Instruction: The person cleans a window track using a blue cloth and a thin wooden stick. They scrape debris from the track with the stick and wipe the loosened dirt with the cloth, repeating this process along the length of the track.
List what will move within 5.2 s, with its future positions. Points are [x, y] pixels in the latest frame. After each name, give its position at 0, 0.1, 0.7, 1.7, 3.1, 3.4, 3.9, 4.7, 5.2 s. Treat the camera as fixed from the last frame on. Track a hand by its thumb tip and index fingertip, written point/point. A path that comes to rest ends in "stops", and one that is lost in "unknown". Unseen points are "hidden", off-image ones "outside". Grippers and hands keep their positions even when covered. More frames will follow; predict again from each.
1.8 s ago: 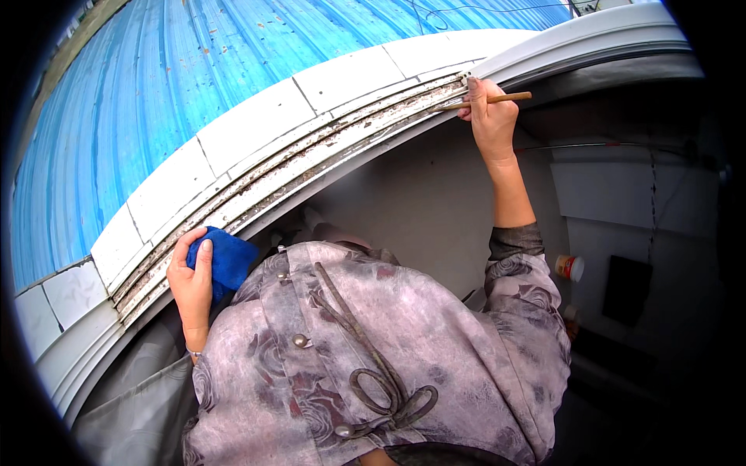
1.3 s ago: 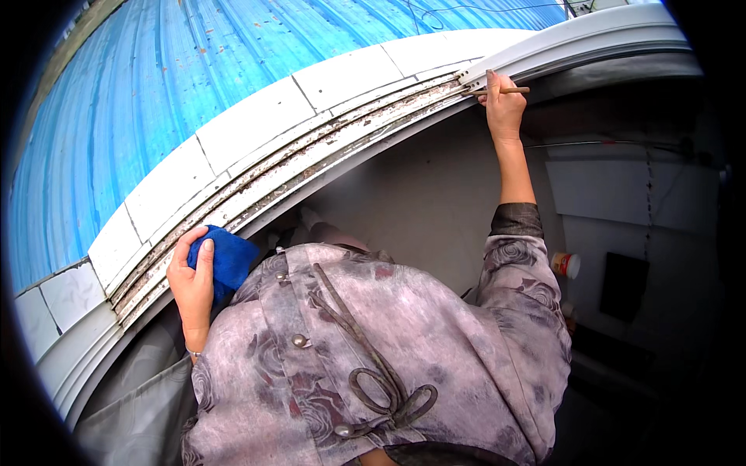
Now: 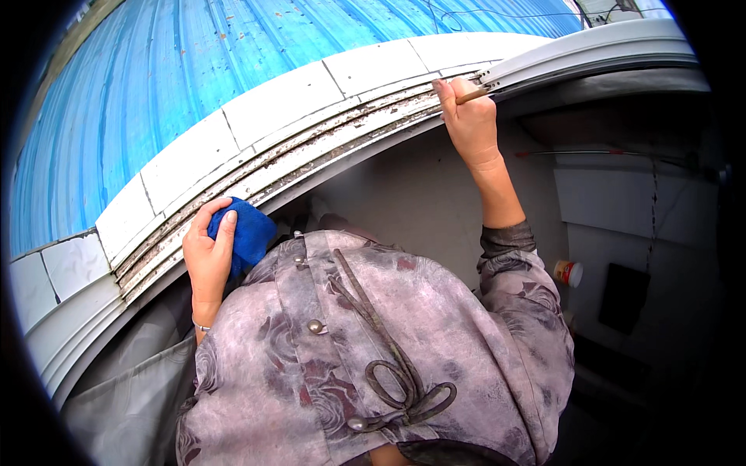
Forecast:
thin wooden stick: [456, 101] [425, 125] [423, 130] [454, 113] [407, 117] [384, 135] [351, 134] [409, 136] [379, 138]
right hand: [432, 85]/[449, 105] [404, 101]/[425, 117] [395, 110]/[418, 127] [472, 88]/[453, 107] [431, 82]/[415, 106] [405, 100]/[386, 121] [394, 105]/[369, 121] [430, 111]/[411, 127] [403, 102]/[388, 123]

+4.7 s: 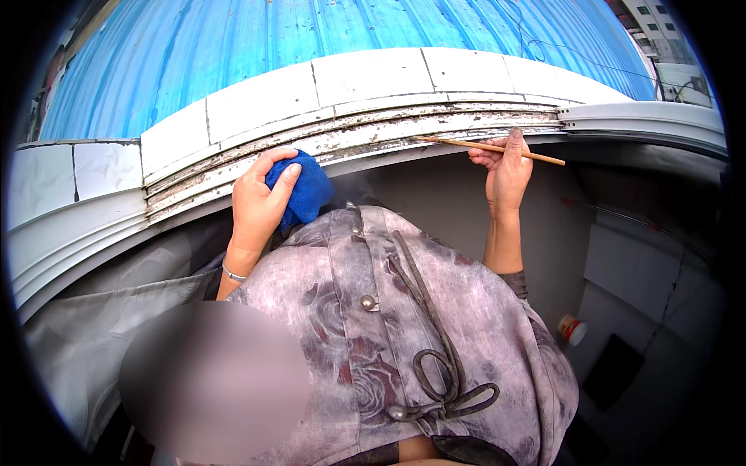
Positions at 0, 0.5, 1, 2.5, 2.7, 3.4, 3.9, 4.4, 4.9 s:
blue cloth: [307, 188] [308, 186] [305, 189] [274, 205] [301, 187] [283, 160] [243, 203] [214, 240] [227, 257]
thin wooden stick: [487, 148] [459, 140] [440, 136] [441, 142] [422, 147] [466, 140] [422, 98] [231, 182] [235, 201]
left hand: [297, 167]/[293, 154] [297, 166]/[293, 154] [296, 168]/[293, 155] [261, 185]/[255, 174] [294, 167]/[287, 153] [269, 136]/[266, 121] [224, 173]/[231, 162] [171, 208]/[188, 199] [178, 229]/[195, 218]
right hand: [514, 131]/[491, 140] [492, 114]/[472, 128] [483, 127]/[456, 137] [461, 116]/[441, 133] [444, 122]/[424, 139] [504, 123]/[473, 131] [451, 90]/[427, 93] [333, 150]/[296, 151] [374, 148]/[360, 148]

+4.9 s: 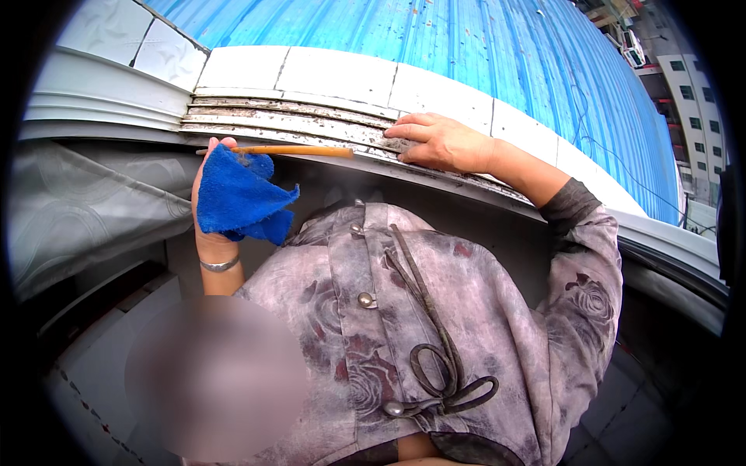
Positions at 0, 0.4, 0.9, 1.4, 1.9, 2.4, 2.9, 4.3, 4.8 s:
blue cloth: [241, 196] [251, 198] [253, 196] [259, 193] stops
thin wooden stick: [275, 149] [285, 151] [289, 149] [297, 149] [303, 145] stops
left hand: [209, 147]/[232, 144] [219, 148]/[240, 146] [223, 146]/[245, 144] [231, 142]/[254, 143] [233, 137]/[255, 137] [233, 143]/[255, 143] [240, 143]/[261, 145] stops
right hand: [418, 163]/[406, 158] [457, 91]/[438, 77] [412, 161]/[405, 154] [416, 163]/[407, 158] [413, 148]/[398, 139] [439, 106]/[422, 102] [450, 84]/[430, 73] [432, 132]/[416, 124] [420, 150]/[410, 140]

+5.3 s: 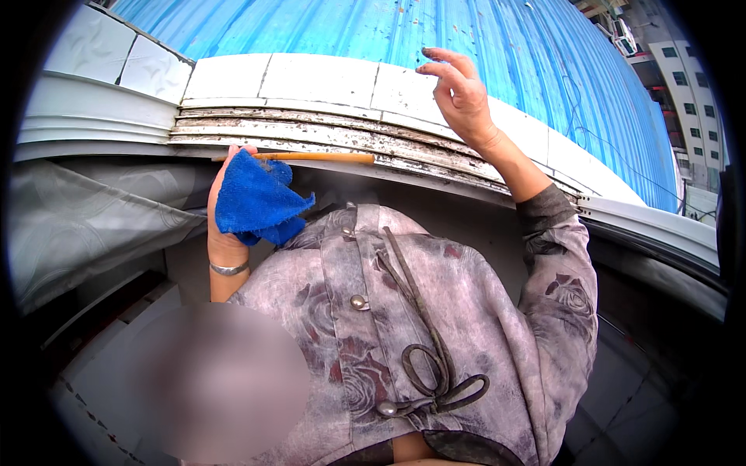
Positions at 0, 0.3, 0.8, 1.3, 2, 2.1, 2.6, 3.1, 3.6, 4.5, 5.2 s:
blue cloth: [258, 198] [258, 197] [285, 177] [365, 163] [326, 146] [323, 148] [315, 150] [304, 157] [303, 161] [299, 158] [279, 168]
thin wooden stick: [294, 156] [294, 156] [327, 141] [575, 209] [524, 202] [550, 202] [520, 175] [506, 176] [505, 182] [540, 180] [461, 138]
left hand: [230, 153]/[252, 152] [231, 148]/[254, 147] [266, 122]/[290, 126] [361, 98]/[388, 112] [312, 91]/[338, 101] [305, 91]/[331, 99] [295, 97]/[320, 102] [279, 106]/[305, 110] [278, 111]/[305, 113] [272, 111]/[299, 113] [247, 125]/[271, 121]
right hand: [433, 88]/[423, 82] [489, 74]/[492, 69] [489, 182]/[491, 151] [599, 224]/[574, 212] [531, 186]/[531, 209] [557, 180]/[549, 202] [559, 165]/[539, 175] [540, 171]/[516, 177] [533, 181]/[510, 184] [569, 177]/[551, 182] [485, 122]/[466, 134]

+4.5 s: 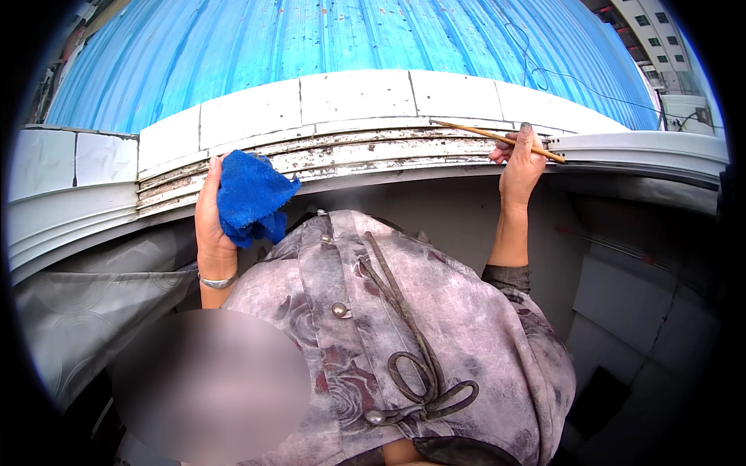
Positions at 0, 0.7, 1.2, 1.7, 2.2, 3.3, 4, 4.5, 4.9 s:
blue cloth: [253, 196] [234, 211] [231, 223] [224, 239] [220, 240] [202, 255] [199, 180] [226, 83] [104, 117]
thin wooden stick: [499, 137] [401, 123] [256, 167] [243, 181] [234, 182] [209, 196] [166, 156] [140, 252] [153, 260]
left hand: [213, 162]/[239, 154] [196, 182]/[216, 170] [198, 179]/[225, 169] [188, 200]/[210, 190] [184, 204]/[204, 193] [169, 227]/[185, 212] [148, 196]/[163, 161] [123, 284]/[133, 260] [134, 294]/[145, 273]
right hand: [528, 126]/[511, 137] [419, 100]/[405, 118] [328, 150]/[306, 141] [340, 142]/[336, 138] [387, 134]/[375, 134] [355, 155]/[341, 155] [245, 153]/[240, 143] [195, 34]/[197, 16] [82, 101]/[84, 89]

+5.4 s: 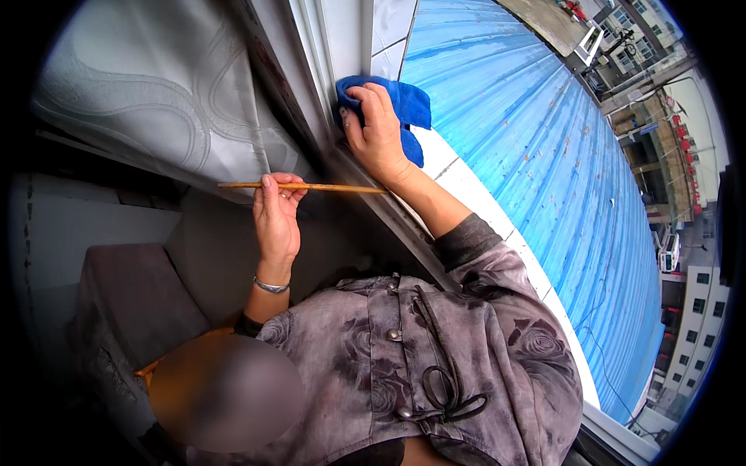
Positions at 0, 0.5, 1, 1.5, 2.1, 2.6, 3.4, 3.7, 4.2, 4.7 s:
blue cloth: [399, 107] [400, 136] [390, 141] [387, 135] [383, 136] [410, 181] [388, 179] stops
thin wooden stick: [303, 185] [297, 209] [369, 174] [415, 148] [419, 133] [475, 218] [450, 230] [417, 220] [420, 219] [504, 303]
left hand: [261, 179]/[284, 180] [262, 182]/[287, 186] [317, 169]/[338, 170] [386, 162]/[388, 132] [399, 148]/[397, 142] [447, 219]/[450, 209] [346, 141]/[337, 134] [336, 213]/[336, 205] [325, 266]/[329, 260] [453, 294]/[460, 300]
right hand: [355, 113]/[356, 94] [361, 158]/[350, 145] [379, 205]/[365, 165] [404, 132]/[401, 143] [429, 102]/[420, 137] [493, 195]/[474, 221] [432, 255]/[443, 240] [413, 249]/[413, 234] [423, 259]/[418, 242] [447, 313]/[454, 310]

